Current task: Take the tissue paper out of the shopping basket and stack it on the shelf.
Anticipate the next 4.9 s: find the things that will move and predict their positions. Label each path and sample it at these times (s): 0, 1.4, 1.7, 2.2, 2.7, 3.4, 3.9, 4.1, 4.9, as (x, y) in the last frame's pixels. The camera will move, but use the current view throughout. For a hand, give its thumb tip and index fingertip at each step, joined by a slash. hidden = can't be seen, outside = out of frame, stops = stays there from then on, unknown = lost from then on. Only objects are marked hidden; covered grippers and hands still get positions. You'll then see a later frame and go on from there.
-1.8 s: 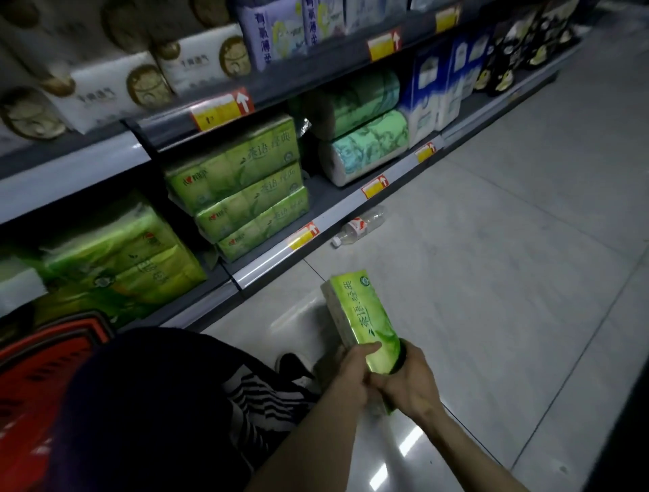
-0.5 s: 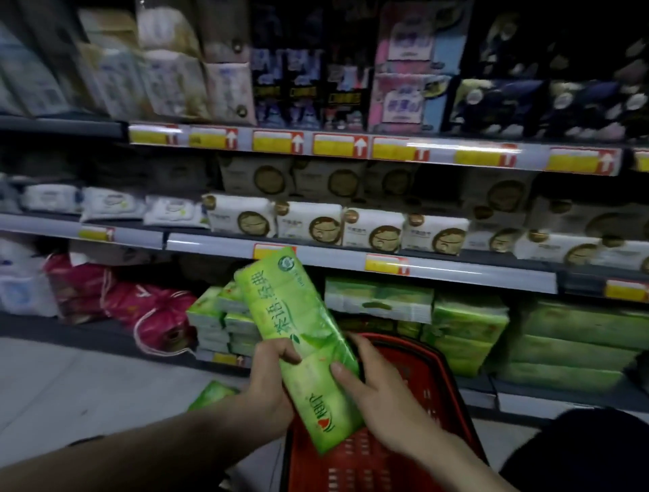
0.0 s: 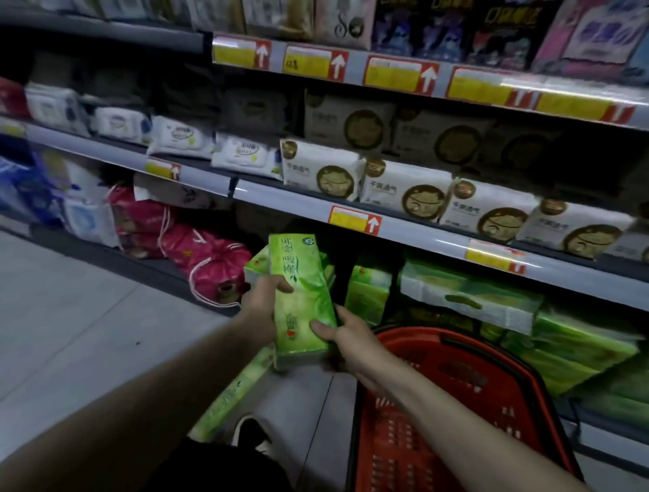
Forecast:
green tissue pack: (300, 296) (263, 255) (268, 252) stops
green tissue pack: (233, 396) (233, 396) (233, 396) (233, 396) (233, 396) (233, 396) (234, 377) (234, 381) (237, 284)
left hand: (291, 296)/(291, 292) (245, 263)/(243, 263) (265, 259)/(237, 250) (277, 252)/(255, 258) (273, 261)/(256, 250) (195, 352)/(190, 359) (224, 428)/(207, 383) (220, 432)/(208, 383) (193, 286)/(190, 239)
right hand: (309, 325)/(313, 309) (254, 280)/(268, 271) (258, 279)/(266, 273) (269, 279)/(272, 280) (269, 288)/(269, 287) (274, 366)/(266, 338) (266, 379)/(230, 353) (268, 380)/(234, 357) (253, 338)/(290, 285)

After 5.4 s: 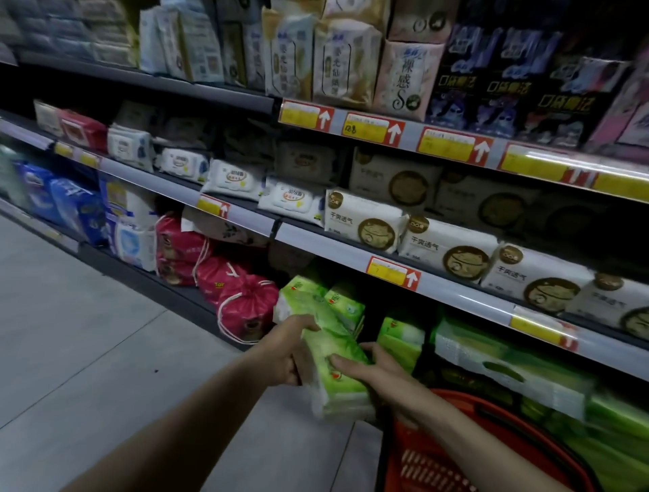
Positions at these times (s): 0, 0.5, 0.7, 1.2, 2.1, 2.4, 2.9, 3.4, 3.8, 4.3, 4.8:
green tissue pack: (324, 353) (338, 319) (343, 308) (342, 293) stops
left hand: (322, 334)/(326, 346) (334, 310)/(333, 311) (333, 312)/(323, 320) (327, 303)/(324, 307) (319, 322)/(321, 302) (311, 325)/(324, 309) (297, 339)/(314, 356) (312, 332)/(329, 334) (311, 322)/(334, 328) (308, 328)/(315, 349) (267, 320)/(274, 331)
right hand: (328, 355)/(349, 349) (333, 338)/(349, 328) (332, 339)/(349, 320) (338, 314)/(367, 297) (335, 352)/(343, 320) (331, 354)/(342, 321) (342, 358)/(341, 352) (361, 323)/(340, 332) (363, 318)/(339, 323) (358, 332)/(340, 335) (313, 368)/(308, 367)

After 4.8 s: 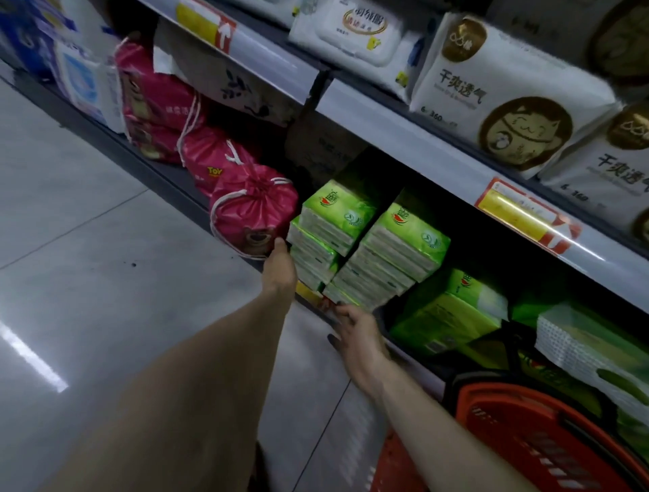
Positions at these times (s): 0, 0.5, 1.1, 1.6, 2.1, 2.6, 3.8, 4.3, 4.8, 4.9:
red shopping basket: (527, 446) (527, 446) (527, 446) (527, 446) (527, 446) (527, 446) (527, 446) (527, 446) (527, 446) outside
left hand: (280, 236)/(285, 248) (276, 230)/(290, 250) (277, 211)/(294, 224) (279, 197)/(296, 211) (284, 194)/(298, 211) (287, 207)/(302, 223) (300, 231)/(318, 236) (291, 226)/(308, 233) (468, 306)/(501, 306) (499, 331)/(520, 374)
right hand: (336, 312)/(329, 309) (311, 286)/(322, 279) (321, 287)/(323, 266) (310, 281)/(326, 257) (317, 279)/(344, 247) (324, 273)/(335, 251) (406, 269)/(375, 268) (424, 285)/(386, 290) (571, 423)/(546, 409) (609, 463)/(578, 425)

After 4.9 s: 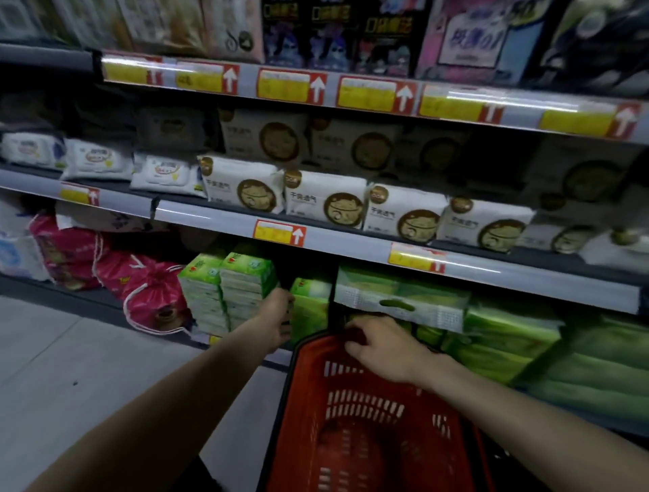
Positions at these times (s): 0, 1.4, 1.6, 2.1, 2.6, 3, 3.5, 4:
red shopping basket: (370, 421) (375, 439) (379, 445) (417, 423) stops
left hand: (290, 300)/(302, 318) (352, 329)/(354, 337) (352, 339)/(353, 333) (491, 347)/(490, 349) (495, 349)/(486, 349) (521, 345)/(515, 355) (629, 348)/(630, 348) outside/(645, 358)
right hand: (347, 342)/(346, 334) (411, 367)/(411, 344) (453, 364)/(446, 336) (510, 393)/(511, 393) (491, 368)/(498, 357) (540, 355)/(530, 361) outside/(643, 370) outside

